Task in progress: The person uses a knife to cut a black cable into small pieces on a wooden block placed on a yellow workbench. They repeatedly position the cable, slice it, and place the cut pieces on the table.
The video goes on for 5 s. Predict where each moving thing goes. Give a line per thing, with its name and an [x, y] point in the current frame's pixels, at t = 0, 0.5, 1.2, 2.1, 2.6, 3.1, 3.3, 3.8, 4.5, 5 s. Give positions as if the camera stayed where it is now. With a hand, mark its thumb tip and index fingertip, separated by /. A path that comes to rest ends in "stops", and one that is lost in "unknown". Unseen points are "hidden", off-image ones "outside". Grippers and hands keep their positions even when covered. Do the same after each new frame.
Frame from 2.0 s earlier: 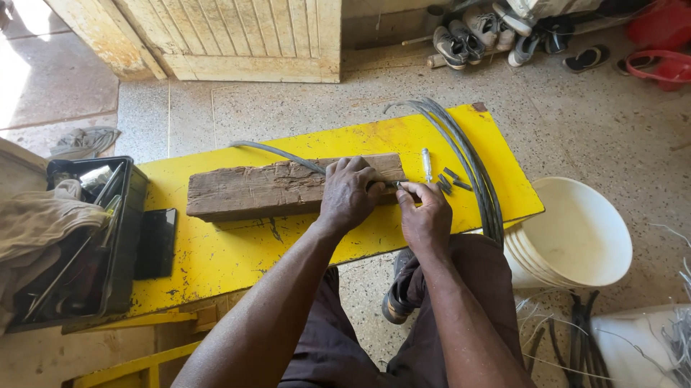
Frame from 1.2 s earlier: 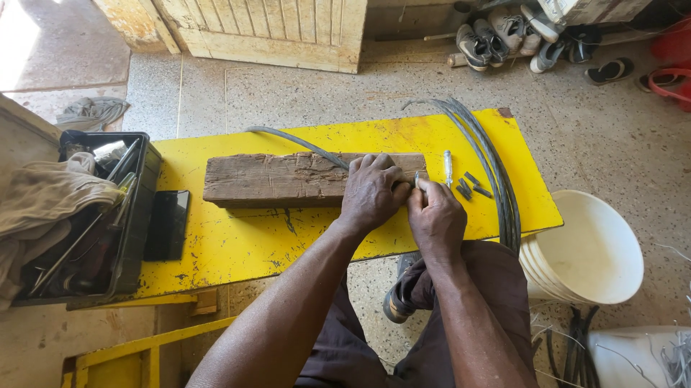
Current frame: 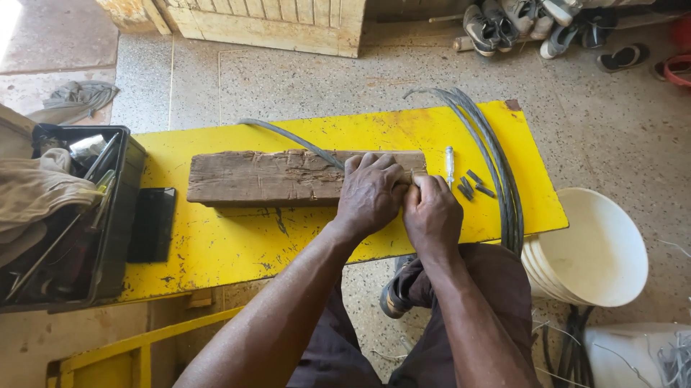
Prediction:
black cable: [324, 155] [327, 157] [329, 158] [331, 159] [334, 160] [337, 163] [345, 165] [347, 170] [359, 176] [359, 175]
small knife: [412, 178] [414, 186] [414, 187] hidden hidden [458, 196] [460, 196] [456, 204] [466, 215] [455, 212]
left hand: [409, 191]/[401, 187] [409, 192]/[399, 188] [410, 192]/[400, 188] [408, 192]/[398, 186] [407, 193]/[401, 187] [410, 192]/[403, 188] [411, 194]/[407, 187] [410, 189]/[411, 183] [419, 191]/[424, 185] [422, 197]/[424, 191]
right hand: [417, 185]/[412, 182] [415, 194]/[414, 189] [415, 194]/[412, 192] [414, 195]/[410, 194] [419, 198]/[414, 193] [460, 211]/[469, 184] [464, 203]/[459, 195] [434, 190]/[427, 193] [436, 201]/[438, 201] [443, 196]/[433, 218]

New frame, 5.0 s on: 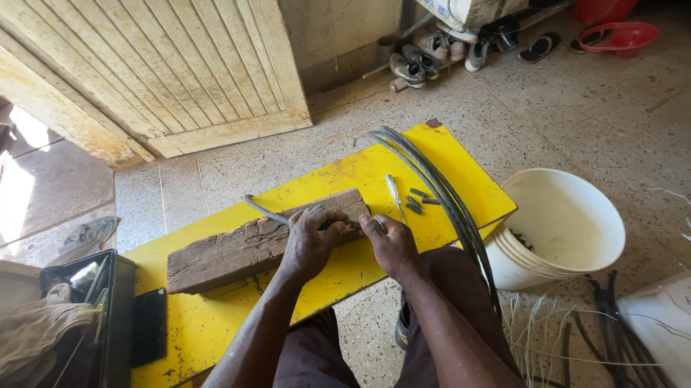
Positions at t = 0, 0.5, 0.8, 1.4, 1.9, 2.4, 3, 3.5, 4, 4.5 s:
black cable: [288, 222] [301, 217] [300, 218] [299, 218] [285, 211] [281, 217] [285, 219] [284, 218] stops
small knife: [381, 226] [389, 226] [393, 225] [434, 202] [428, 206] [422, 209] [388, 212] [388, 212] [388, 212] [403, 203]
short black cable piece: hidden hidden hidden hidden [424, 208] [412, 199] stops
left hand: [344, 222]/[346, 217] [364, 223]/[363, 216] [362, 217]/[363, 215] [361, 219]/[364, 215] [350, 223]/[343, 219] [350, 221]/[340, 219] [351, 220]/[340, 219] [345, 221]/[342, 220] stops
right hand: [363, 216]/[368, 237] [377, 214]/[385, 235] [365, 224]/[374, 223] [424, 200]/[417, 219] [428, 194]/[423, 213] [402, 215]/[403, 211] [369, 212]/[368, 209] [368, 214]/[370, 211] [368, 215]/[369, 212] [401, 203]/[398, 206]

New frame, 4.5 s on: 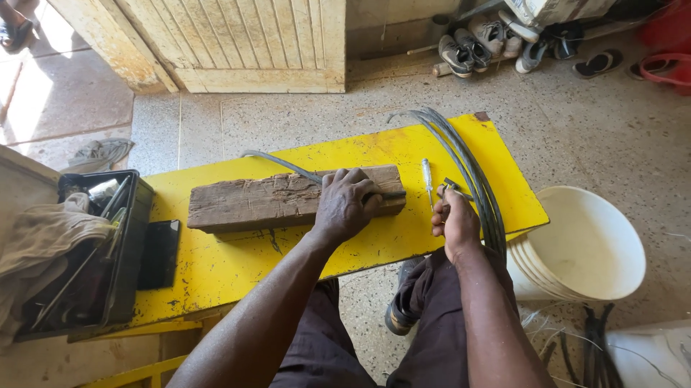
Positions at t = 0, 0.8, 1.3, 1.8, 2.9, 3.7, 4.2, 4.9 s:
small knife: [445, 191] [393, 193] [388, 191] [387, 195] [386, 184] [385, 181] hidden hidden
right hand: [444, 191]/[437, 193] [393, 201]/[397, 191] [389, 199]/[390, 189] [386, 202]/[385, 192] [388, 188]/[384, 184] [387, 186]/[384, 182] [388, 197]/[385, 194] [388, 201]/[385, 195]

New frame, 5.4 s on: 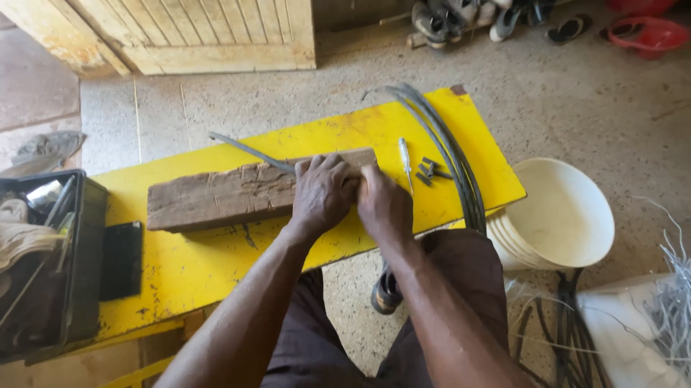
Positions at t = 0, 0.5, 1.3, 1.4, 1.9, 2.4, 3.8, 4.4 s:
black cable: [285, 167] [286, 166] [287, 167] [288, 167] [287, 167] [293, 167] [295, 170] [313, 172]
small knife: hidden hidden hidden hidden hidden [411, 170] hidden [406, 188]
left hand: [358, 184]/[348, 182] [359, 183]/[351, 181] [360, 183]/[351, 179] [360, 182]/[349, 178] [361, 182]/[348, 179] [361, 184]/[359, 178] [354, 169]/[358, 165] [377, 179]/[378, 176]
right hand: [366, 180]/[360, 176] [366, 176]/[361, 177] [366, 187]/[362, 180] [369, 186]/[363, 181] [368, 191]/[366, 183] [410, 174]/[405, 171] [367, 182]/[379, 173] [394, 179]/[382, 200]

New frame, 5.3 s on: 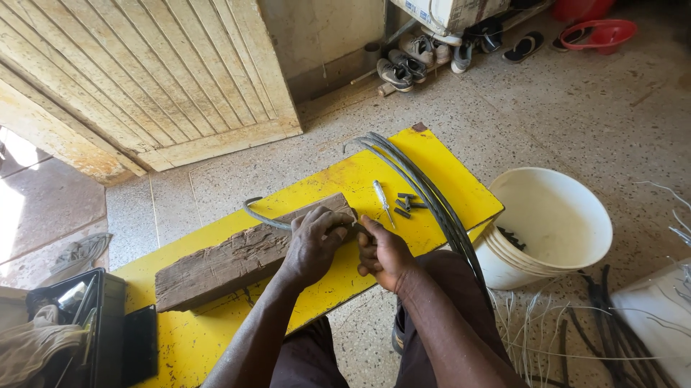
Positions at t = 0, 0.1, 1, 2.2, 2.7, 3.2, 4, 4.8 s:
black cable: [289, 226] [288, 226] [263, 233] [272, 233] [271, 231] [270, 232] [261, 234] [262, 235]
small knife: [380, 223] [381, 222] [420, 212] [383, 220] [374, 216] [371, 218] [390, 262] [381, 270]
left hand: [348, 229]/[351, 220] [348, 231]/[351, 220] [328, 229]/[334, 220] [339, 229]/[334, 225] [337, 228]/[337, 223] [331, 230]/[331, 226] [328, 230]/[324, 229] [328, 230]/[326, 228]
right hand: [361, 215]/[360, 242] [364, 215]/[361, 240] [421, 218]/[417, 228] [369, 222]/[366, 217] [358, 219]/[359, 220] [356, 218]/[357, 219] [399, 253]/[378, 254] [380, 276]/[381, 267]

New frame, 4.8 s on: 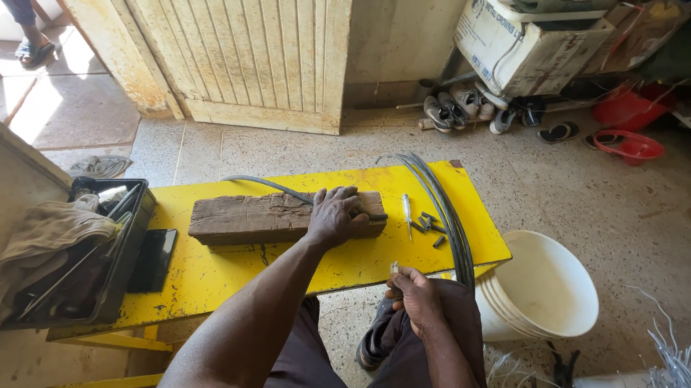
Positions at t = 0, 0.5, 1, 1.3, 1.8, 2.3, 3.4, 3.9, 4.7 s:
small knife: [395, 269] [394, 268] [397, 265] [397, 264] [391, 262] [379, 218] [371, 215] [371, 214] [372, 209]
right hand: [395, 273]/[394, 268] [394, 271]/[392, 267] [398, 270]/[393, 273] [396, 269]/[394, 272] [395, 266]/[395, 264] [378, 228]/[383, 222] [372, 222]/[373, 215] [371, 221]/[372, 215] [373, 215]/[373, 212]

